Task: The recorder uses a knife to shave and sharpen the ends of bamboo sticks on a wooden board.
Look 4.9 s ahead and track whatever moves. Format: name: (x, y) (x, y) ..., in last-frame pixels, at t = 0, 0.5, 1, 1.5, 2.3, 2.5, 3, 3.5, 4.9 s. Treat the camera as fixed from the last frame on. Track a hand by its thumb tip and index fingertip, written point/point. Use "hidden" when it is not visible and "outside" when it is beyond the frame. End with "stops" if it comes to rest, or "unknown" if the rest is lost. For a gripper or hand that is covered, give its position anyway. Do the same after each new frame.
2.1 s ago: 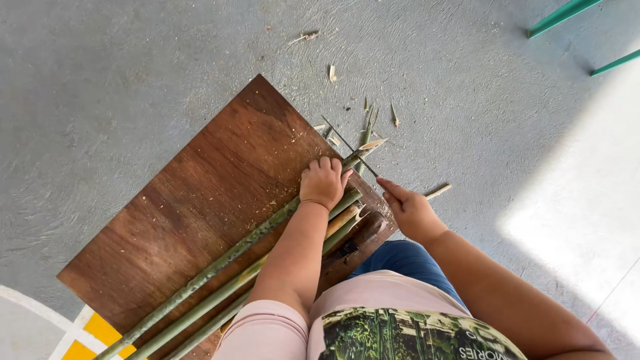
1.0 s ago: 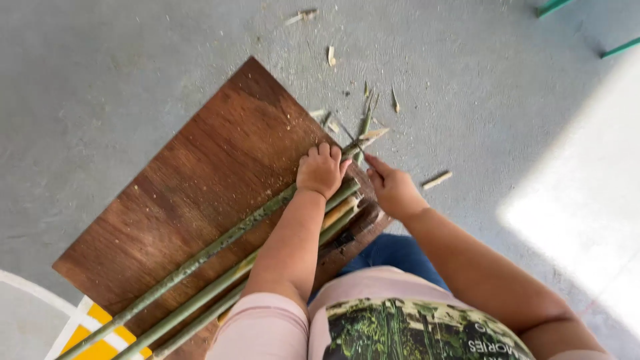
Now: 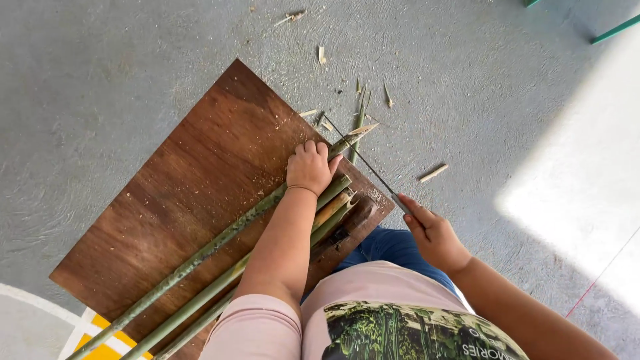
thin serrated knife: (374, 173) (361, 160) (370, 167) (370, 174) (352, 148) (358, 157) (345, 142) (342, 135) (348, 146)
mottled green bamboo stick with pointed tip: (226, 235) (226, 237) (225, 231) (230, 234) (234, 230) (237, 228) (238, 225) (238, 221) (227, 231)
right hand: (406, 219)/(401, 197) (384, 194)/(378, 175) (401, 216)/(395, 194) (395, 220)/(388, 197) (370, 184)/(364, 162) (379, 202)/(374, 179) (367, 185)/(362, 163) (364, 179)/(357, 158) (362, 170)/(370, 163)

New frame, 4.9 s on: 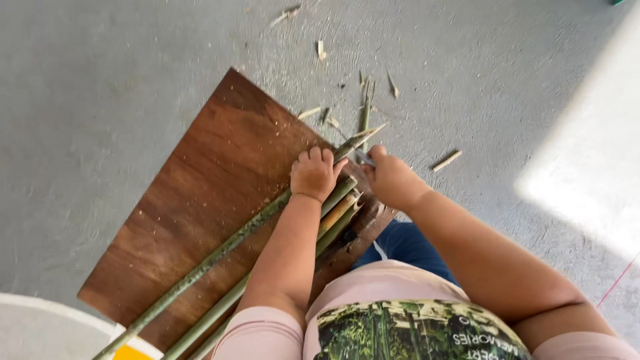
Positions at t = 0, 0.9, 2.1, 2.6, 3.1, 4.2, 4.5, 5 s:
thin serrated knife: (350, 143) (344, 135) (380, 175) (347, 142) (348, 137) (360, 156) (363, 154) (341, 136)
left hand: (345, 156)/(323, 157) (339, 151)/(318, 152) stops
right hand: (366, 166)/(374, 158) (365, 170)/(361, 151) (418, 229)/(410, 206) (375, 184)/(368, 163) (376, 180)/(369, 157) (390, 202)/(383, 180) (393, 201)/(386, 178) (357, 165)/(358, 142)

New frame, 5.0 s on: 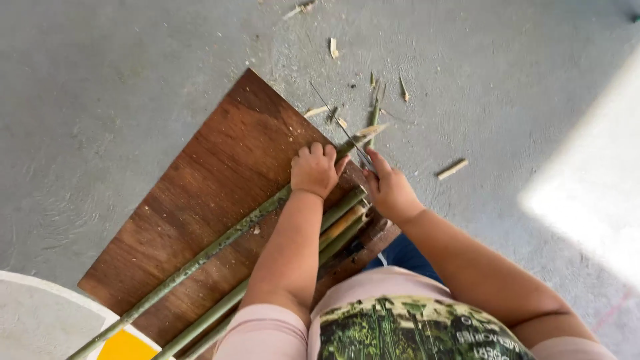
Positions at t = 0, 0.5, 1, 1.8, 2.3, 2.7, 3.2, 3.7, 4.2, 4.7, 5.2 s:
thin serrated knife: (351, 139) (350, 137) (350, 142) (378, 90) (374, 164) (370, 164) (358, 146) (361, 140) (362, 139) (365, 145) (376, 159)
mottled green bamboo stick with pointed tip: (229, 237) (221, 238) (219, 239) (215, 237) (215, 238) (217, 242) (216, 241) (232, 239) (246, 242) (246, 247) (245, 239)
right hand: (366, 169)/(367, 146) (369, 172)/(372, 152) (372, 181)/(370, 159) (383, 147)/(385, 120) (408, 214)/(403, 194) (399, 214)/(393, 192) (382, 187)/(375, 165) (394, 181)/(385, 165) (391, 187)/(385, 165) (391, 183)/(379, 161) (408, 207)/(397, 182)

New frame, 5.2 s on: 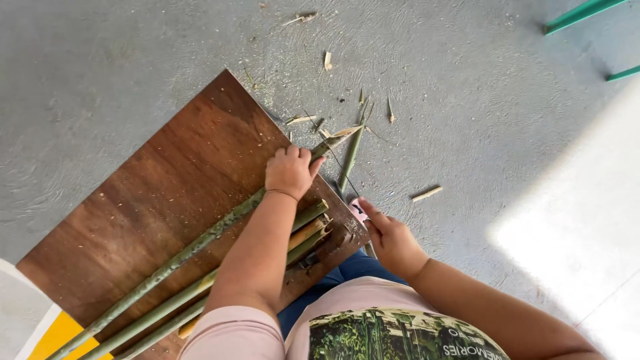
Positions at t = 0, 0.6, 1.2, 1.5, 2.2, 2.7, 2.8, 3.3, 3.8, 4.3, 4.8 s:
thin serrated knife: (344, 174) (340, 156) (339, 161) (336, 158) (323, 141) (325, 139) (325, 142) (353, 182) (350, 170) (343, 157) (341, 158)
mottled green bamboo stick with pointed tip: (207, 237) (206, 240) (209, 239) (208, 238) (191, 248) (189, 246) (190, 249) (192, 247) (198, 246) (185, 252) (187, 253)
left hand: (323, 159)/(304, 161) (326, 156)/(307, 160) (323, 159)/(309, 151) (323, 159)/(307, 153) (323, 163)/(306, 156) (323, 164)/(307, 160) (323, 162)/(306, 154) (324, 161)/(307, 157) (324, 161)/(309, 156) (335, 173)/(316, 168) (332, 170)/(317, 162)
right hand: (368, 224)/(361, 199) (358, 200)/(361, 177) (358, 199)/(358, 175) (355, 199)/(355, 175) (339, 175)/(335, 154) (336, 166)/(345, 162) (339, 170)/(349, 172) (374, 218)/(380, 214) (368, 201)/(374, 200) (360, 185)/(363, 184) (355, 185)/(358, 172)

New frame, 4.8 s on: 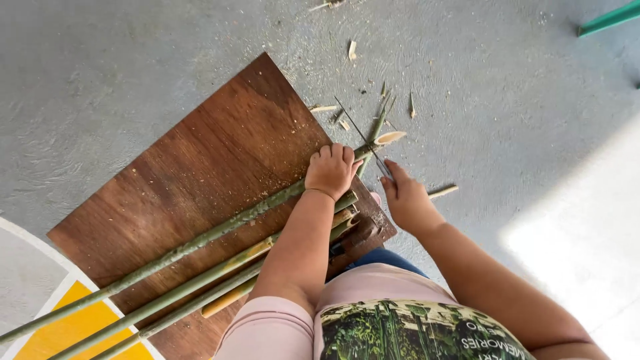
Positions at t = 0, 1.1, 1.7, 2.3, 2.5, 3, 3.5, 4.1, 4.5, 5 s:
thin serrated knife: (371, 149) (370, 112) (384, 164) (378, 159) (380, 164) (369, 153) (365, 137) (381, 133) (397, 181) (385, 167)
right hand: (385, 177)/(388, 164) (383, 151)/(381, 130) (406, 215)/(402, 191) (399, 205)/(394, 181) (402, 209)/(397, 187) (389, 184)/(383, 167) (379, 169)/(375, 149) (411, 175)/(406, 150) (429, 232)/(423, 209) (410, 213)/(404, 191)

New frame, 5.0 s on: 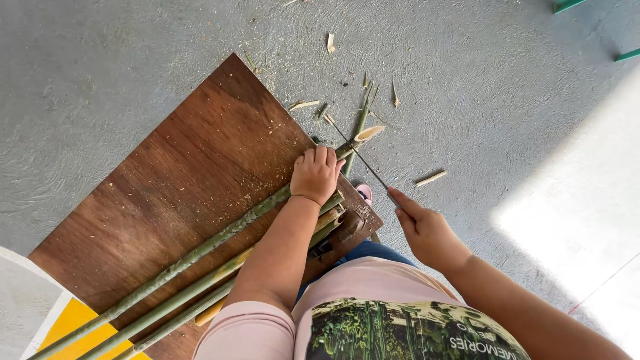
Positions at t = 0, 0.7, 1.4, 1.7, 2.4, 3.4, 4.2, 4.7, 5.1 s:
thin serrated knife: (369, 168) (371, 89) (379, 176) (375, 175) (368, 169) (338, 131) (371, 164) (374, 179) (372, 180)
mottled green bamboo stick with pointed tip: (209, 244) (208, 245) (208, 243) (210, 244) (219, 236) (195, 246) (218, 235) (221, 233) (222, 232)
right hand: (398, 212)/(391, 191) (384, 144)/(384, 122) (411, 227)/(405, 202) (406, 232)/(400, 205) (395, 213)/(386, 190) (357, 170)/(351, 153) (395, 201)/(390, 177) (407, 231)/(401, 207) (399, 237)/(393, 206)

